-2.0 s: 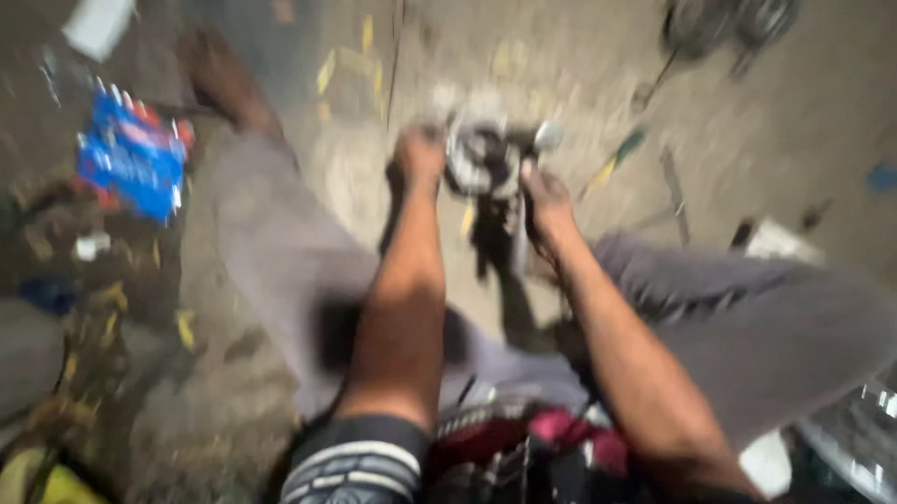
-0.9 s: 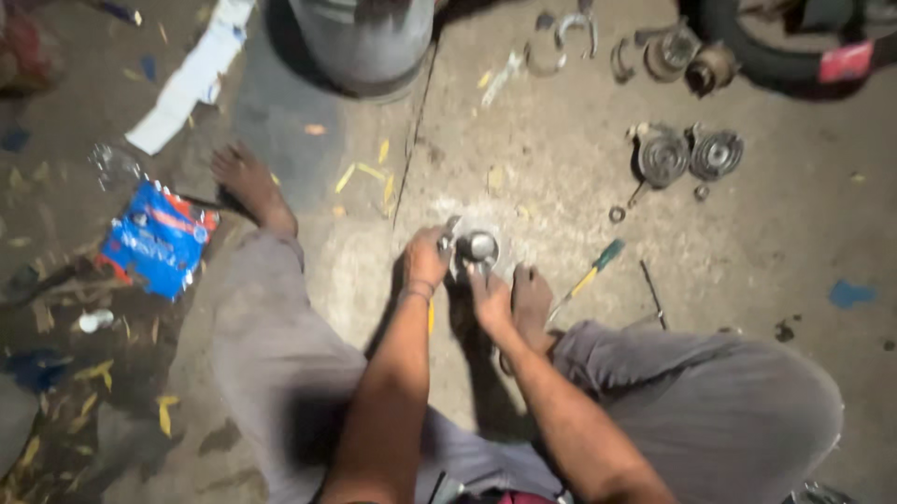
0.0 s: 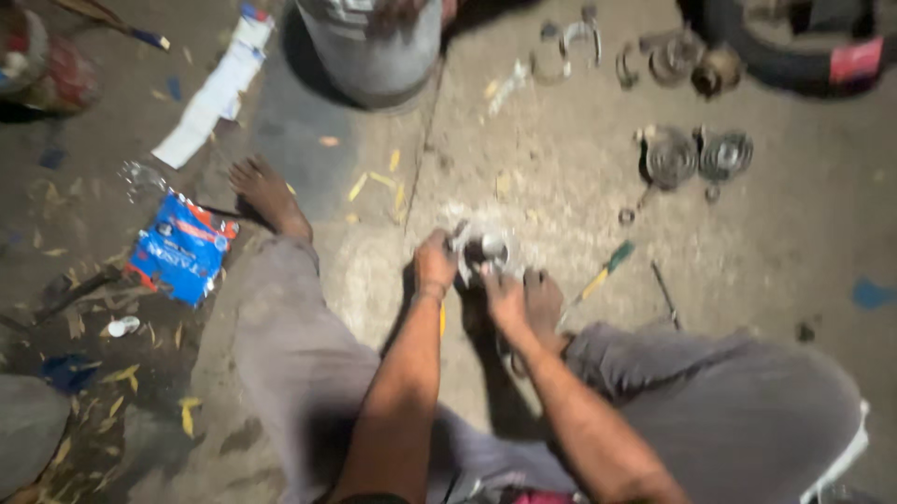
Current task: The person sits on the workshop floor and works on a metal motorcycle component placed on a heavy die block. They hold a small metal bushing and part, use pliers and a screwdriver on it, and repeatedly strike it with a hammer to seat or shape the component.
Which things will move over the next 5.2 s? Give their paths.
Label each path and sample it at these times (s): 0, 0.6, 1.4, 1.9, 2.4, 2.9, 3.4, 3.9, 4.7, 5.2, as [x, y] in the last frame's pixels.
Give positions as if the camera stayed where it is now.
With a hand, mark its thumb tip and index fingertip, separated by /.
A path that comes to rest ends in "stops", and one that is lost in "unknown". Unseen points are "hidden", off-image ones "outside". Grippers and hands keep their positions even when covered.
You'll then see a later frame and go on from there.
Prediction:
steel hammer: [493, 269] [521, 242] [501, 272] [517, 283] [503, 283] stops
yellow-handled pliers: [443, 319] [443, 319] [443, 319] [443, 319] [443, 319] [443, 319] [443, 319] [411, 288] [405, 302] [658, 300]
small silver metal part: [457, 242] [460, 246] [442, 248] [455, 219] [421, 205] [420, 174] [424, 176] [426, 175] [425, 153] [434, 153]
left hand: [457, 245]/[453, 234] [457, 247]/[454, 236] [451, 246]/[440, 232] [451, 226]/[447, 204] [392, 196]/[399, 188] [409, 182]/[426, 146] [413, 187]/[428, 147] [421, 187]/[433, 149] [429, 165]/[435, 144] [445, 163]/[440, 135]
right hand: [479, 261]/[486, 268] [512, 251]/[513, 257] [490, 277]/[507, 291] [501, 280]/[526, 269] [441, 333]/[454, 323] [413, 331]/[434, 326] [418, 335]/[432, 336] [412, 331]/[425, 335] [413, 306]/[415, 308] [514, 243]/[513, 259]

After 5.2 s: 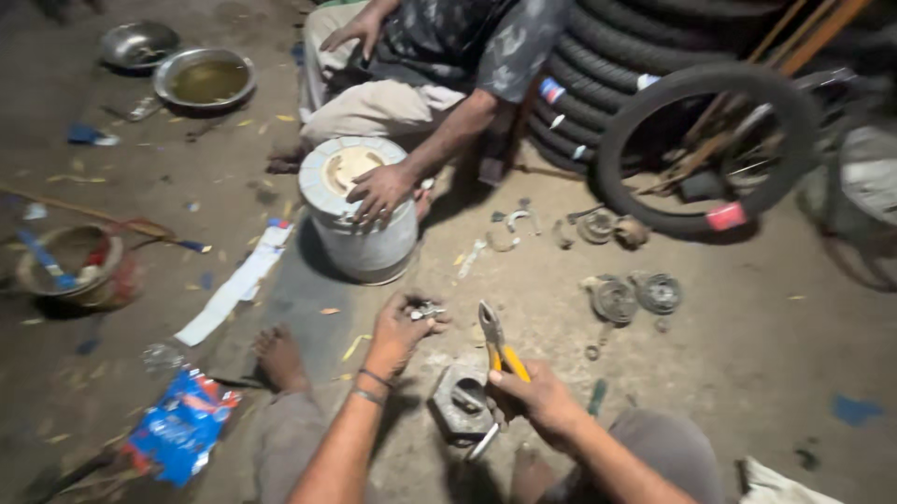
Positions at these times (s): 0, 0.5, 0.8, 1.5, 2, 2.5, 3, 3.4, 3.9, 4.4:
yellow-handled pliers: [500, 350] [475, 336] [483, 332] [484, 341] [487, 340] [489, 334] [490, 334] [492, 343] [477, 341] [481, 345]
small silver metal part: [425, 311] [430, 301] [451, 317] [454, 323] [453, 328] [452, 330] [448, 338] [449, 334] [442, 318] [442, 331]
left hand: [433, 318]/[428, 298] [435, 308]/[437, 282] [449, 327]/[460, 300] [449, 339]/[457, 302] [449, 340]/[453, 318] [455, 338]/[459, 324] [459, 346]/[462, 331] [460, 338]/[457, 339] [459, 314]/[455, 326] [431, 304]/[453, 329]
right hand: [489, 372]/[491, 387] [482, 388]/[489, 376] [487, 381]/[497, 371] [490, 388]/[503, 385] [493, 388]/[497, 379] [499, 380]/[508, 370] [503, 382]/[506, 361] [502, 390]/[510, 376] [475, 390]/[480, 380] [467, 398]/[469, 387]

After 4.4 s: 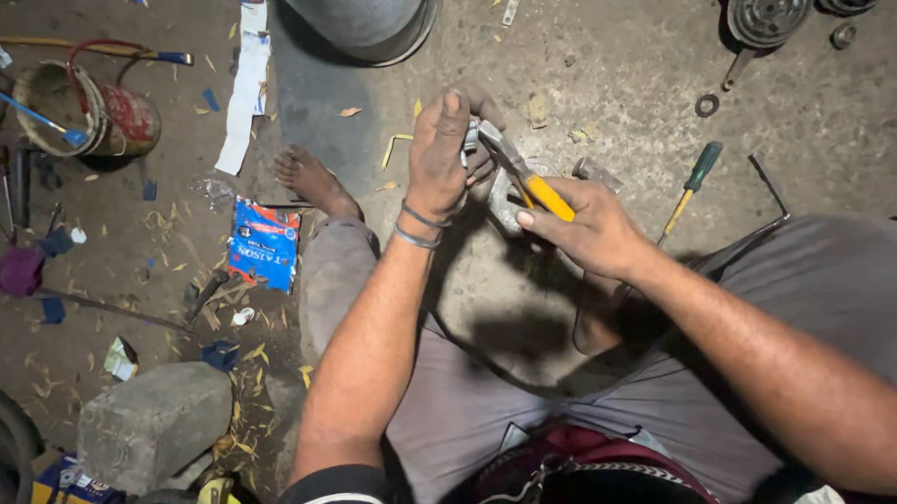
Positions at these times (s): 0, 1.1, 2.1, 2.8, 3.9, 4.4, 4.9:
yellow-handled pliers: [530, 181] [528, 187] [534, 162] [555, 149] [566, 153] [563, 147] [558, 155]
small silver metal part: [474, 137] [465, 143] [452, 109] [446, 83] [494, 138] [499, 123] [488, 111]
left hand: [448, 98]/[493, 127] [448, 90]/[501, 129] [479, 86]/[464, 90] [471, 83]/[468, 73] [491, 153]/[506, 106] [517, 163]/[505, 107] [529, 106]/[504, 112]
right hand: [525, 217]/[527, 199] [522, 226]/[529, 221] [536, 197]/[548, 170] [546, 179]/[570, 173] [571, 187]/[581, 154] [567, 180]/[587, 161] [560, 182]/[578, 164]

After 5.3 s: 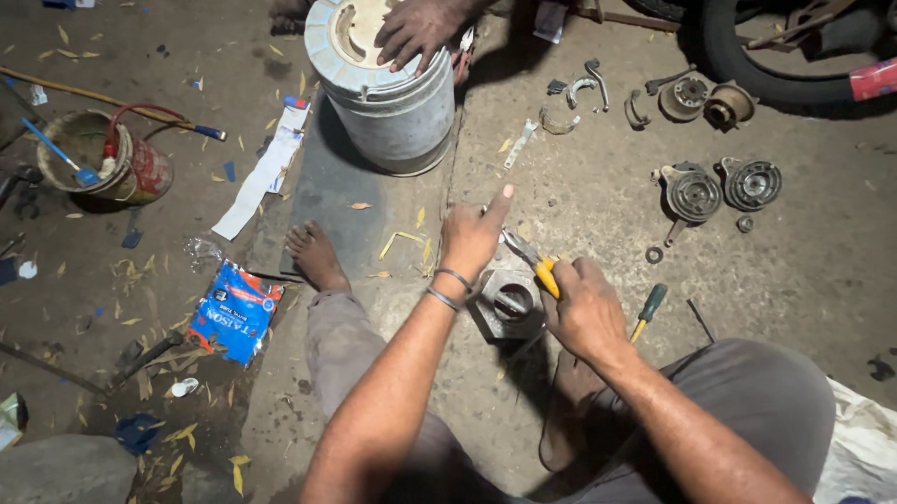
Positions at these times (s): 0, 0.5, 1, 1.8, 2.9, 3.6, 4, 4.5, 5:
yellow-handled pliers: [540, 267] [538, 287] [533, 275] [544, 271] stops
small silver metal part: [493, 224] [503, 251] [491, 238] [486, 210] [492, 206] [498, 206] stops
left hand: [510, 194]/[487, 230] [512, 212]/[485, 240] [489, 200]/[491, 245] [500, 217]/[499, 205] [500, 213]/[504, 203] [507, 219]/[509, 204] stops
right hand: [543, 296]/[552, 275] [536, 307]/[550, 300] [526, 300]/[532, 290] [535, 295]/[557, 295] stops

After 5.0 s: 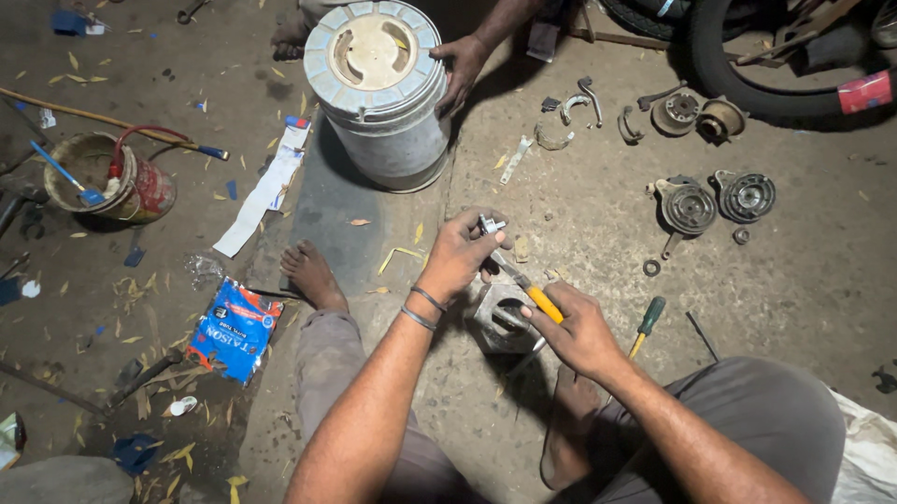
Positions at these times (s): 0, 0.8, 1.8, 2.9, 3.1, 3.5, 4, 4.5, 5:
yellow-handled pliers: [528, 288] [535, 295] [534, 287] [519, 313] [520, 313] [517, 318] [515, 323] stops
left hand: [500, 235]/[504, 223] [507, 234]/[504, 217] [508, 228]/[505, 215] [485, 206]/[500, 205] [481, 214]/[497, 211] [487, 229]/[490, 214] [492, 234]/[494, 223] stops
right hand: [525, 313]/[549, 310] [529, 313]/[552, 310] [529, 311]/[547, 306] [517, 336]/[535, 326] [518, 334]/[539, 328] [518, 342]/[534, 332] [515, 346]/[529, 334] stops

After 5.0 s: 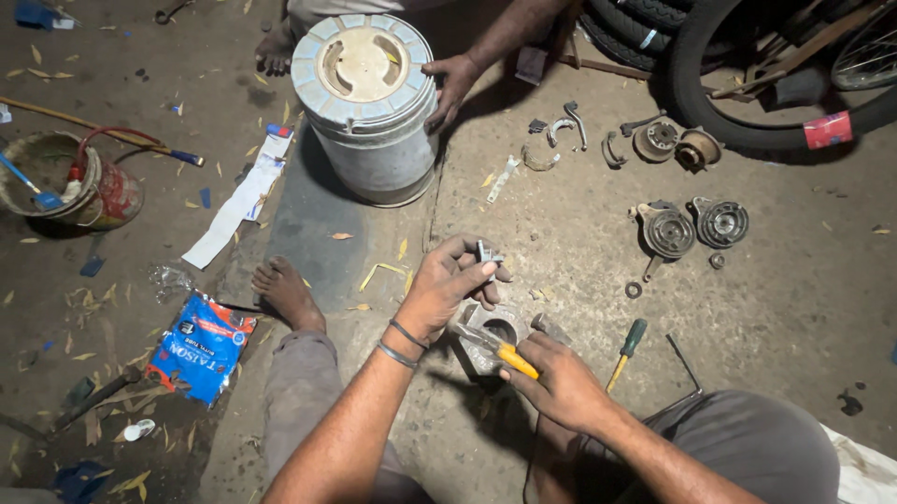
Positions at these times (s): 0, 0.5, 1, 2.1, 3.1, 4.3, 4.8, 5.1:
yellow-handled pliers: [503, 351] [504, 353] [503, 354] [503, 351] [495, 358] [500, 429] [510, 426] [510, 426]
small silver metal part: [488, 256] [490, 256] [491, 256] [492, 259] [493, 255] [457, 322] [478, 332] [478, 330]
left hand: [490, 265]/[492, 255] [490, 265]/[494, 254] [493, 266]/[495, 255] [494, 269]/[496, 254] [494, 266]/[494, 253] [451, 320]/[458, 305] [480, 336]/[478, 323] [479, 335]/[478, 319]
right hand: [505, 377]/[518, 362] [505, 377]/[517, 362] [506, 378]/[512, 359] [506, 376]/[515, 358] [505, 385]/[513, 363] [536, 395]/[550, 394] [526, 342]/[542, 354] [546, 347]/[552, 354]

